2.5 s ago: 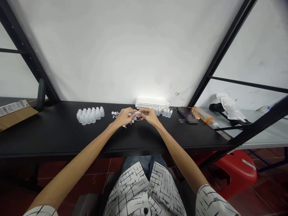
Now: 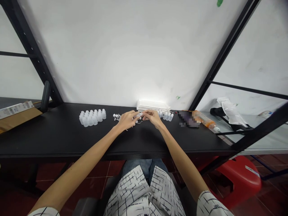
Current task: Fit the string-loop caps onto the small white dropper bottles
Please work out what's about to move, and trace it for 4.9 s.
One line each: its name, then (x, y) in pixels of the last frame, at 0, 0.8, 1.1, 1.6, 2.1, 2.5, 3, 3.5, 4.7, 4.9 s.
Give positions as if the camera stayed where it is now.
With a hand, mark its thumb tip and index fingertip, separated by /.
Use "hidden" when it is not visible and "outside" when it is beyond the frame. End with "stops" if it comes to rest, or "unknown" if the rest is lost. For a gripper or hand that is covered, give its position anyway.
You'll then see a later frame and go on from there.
small white dropper bottle: (137, 115) (130, 110) (129, 111) (132, 114) (135, 117) (135, 117) (135, 117) (136, 117) (145, 117) (145, 116)
white string-loop cap: hidden hidden (135, 120) (144, 113) (139, 116) (138, 116) (138, 117) (139, 116) (148, 113) (149, 112)
left hand: (139, 116)/(139, 114) (131, 112)/(132, 108) (130, 112)/(132, 109) (139, 116)/(133, 116) (138, 119)/(132, 121) (137, 118)/(134, 121) (136, 119)/(134, 122) (136, 119)/(136, 121) (146, 116)/(144, 118) (145, 116)/(144, 117)
right hand: (142, 113)/(142, 114) (141, 119)/(140, 120) (135, 122)/(134, 122) (146, 112)/(146, 113) (141, 113)/(141, 114) (140, 114)/(140, 115) (137, 117)/(137, 117) (137, 115)/(139, 119) (150, 112)/(150, 116) (150, 113)/(148, 113)

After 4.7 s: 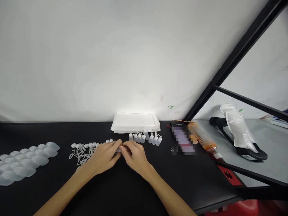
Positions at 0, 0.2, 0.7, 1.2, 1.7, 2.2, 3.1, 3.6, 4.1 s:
small white dropper bottle: (118, 150) (117, 148) (119, 149) (119, 147) (121, 148) (121, 147) stops
left hand: (119, 149)/(117, 152) (118, 148)/(116, 150) (117, 150)/(119, 150) (118, 148)/(121, 146) (121, 149)/(123, 147) (119, 151)/(122, 146) (120, 151)/(124, 147) (122, 150)/(127, 142) (121, 151)/(127, 140)
right hand: (122, 147)/(123, 151) (121, 149)/(120, 148) (124, 145)/(126, 155) (120, 149)/(122, 152) (122, 149)/(124, 151) (122, 149)/(126, 154) (122, 149)/(129, 157) stops

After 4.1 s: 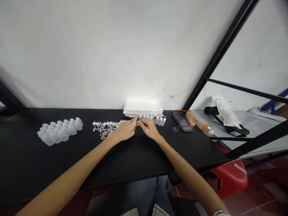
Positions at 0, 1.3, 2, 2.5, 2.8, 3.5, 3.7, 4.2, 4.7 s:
small white dropper bottle: (136, 124) (132, 118) (134, 121) (134, 121) (134, 120) (135, 122) (135, 123) (135, 121) (135, 119)
white string-loop cap: (139, 122) (135, 115) (138, 120) (138, 120) (138, 120) (138, 122) (138, 122) (139, 120) (139, 118)
left hand: (135, 125)/(139, 118) (137, 117)/(136, 121) (141, 121)/(142, 122) (140, 120)/(141, 123) (139, 120)/(140, 124) (139, 121)/(140, 125) (139, 121)/(140, 125) (139, 120)/(142, 120) (139, 119)/(142, 118)
right hand: (138, 121)/(141, 127) (141, 118)/(142, 119) (142, 117)/(142, 117) (142, 117)/(142, 118) (142, 118)/(142, 118) (140, 120)/(140, 120) (139, 120)/(140, 122) (140, 119)/(141, 119) (141, 117)/(142, 118)

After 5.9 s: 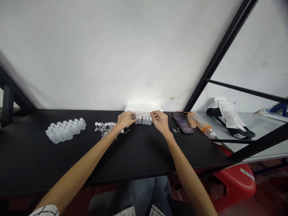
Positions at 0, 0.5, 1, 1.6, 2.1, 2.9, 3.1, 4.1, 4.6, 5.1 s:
bunch of white dropper bottles: (66, 130) (66, 130) (66, 130) (65, 128) (74, 134) (75, 141) (74, 140) (140, 132) stops
left hand: (137, 119)/(135, 116) (94, 113)/(95, 115) (71, 131)/(63, 115) (73, 136)/(64, 118) (81, 140)/(77, 123) (86, 145)/(81, 128) (86, 144)/(81, 128) (145, 139)/(141, 121) (142, 139)/(139, 120) (140, 135)/(138, 120)
right hand: (151, 113)/(150, 116) (140, 122)/(139, 124) (139, 123)/(139, 125) (69, 143)/(73, 115) (74, 149)/(75, 123) (70, 163)/(76, 130) (70, 161)/(77, 130) (135, 143)/(139, 123) (136, 142)/(140, 122) (137, 140)/(141, 123)

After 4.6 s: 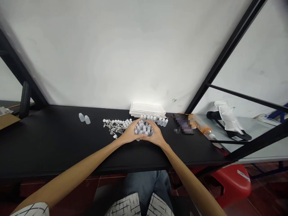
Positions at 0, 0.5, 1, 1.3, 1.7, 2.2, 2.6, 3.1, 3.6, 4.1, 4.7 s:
small white dropper bottle: (81, 117) (81, 117) (81, 117) (81, 117) (90, 120) (125, 132) (116, 124) (106, 114) (106, 113) (128, 110) (134, 118)
small white dropper bottle: (87, 119) (87, 119) (87, 119) (87, 119) (93, 119) (127, 133) (129, 133) (128, 138) stops
white string-loop cap: hidden hidden hidden hidden hidden hidden hidden hidden (116, 124) (141, 112) (140, 115)
left hand: (147, 136)/(144, 118) (144, 132)/(142, 118) (109, 110)/(109, 108) (92, 116)/(84, 108) (98, 119)/(94, 120) (128, 136)/(126, 132) (134, 137)/(129, 129) (106, 112)/(108, 115) (107, 112)/(108, 115) (131, 111)/(132, 109) (136, 120)/(137, 115)
right hand: (140, 138)/(144, 121) (141, 136)/(146, 121) (144, 132)/(147, 122) (145, 130)/(148, 121) (144, 132)/(148, 121) (142, 137)/(147, 122) (143, 135)/(148, 121) (124, 128)/(123, 129) (119, 125)/(115, 125) (140, 109)/(139, 108) (142, 114)/(139, 114)

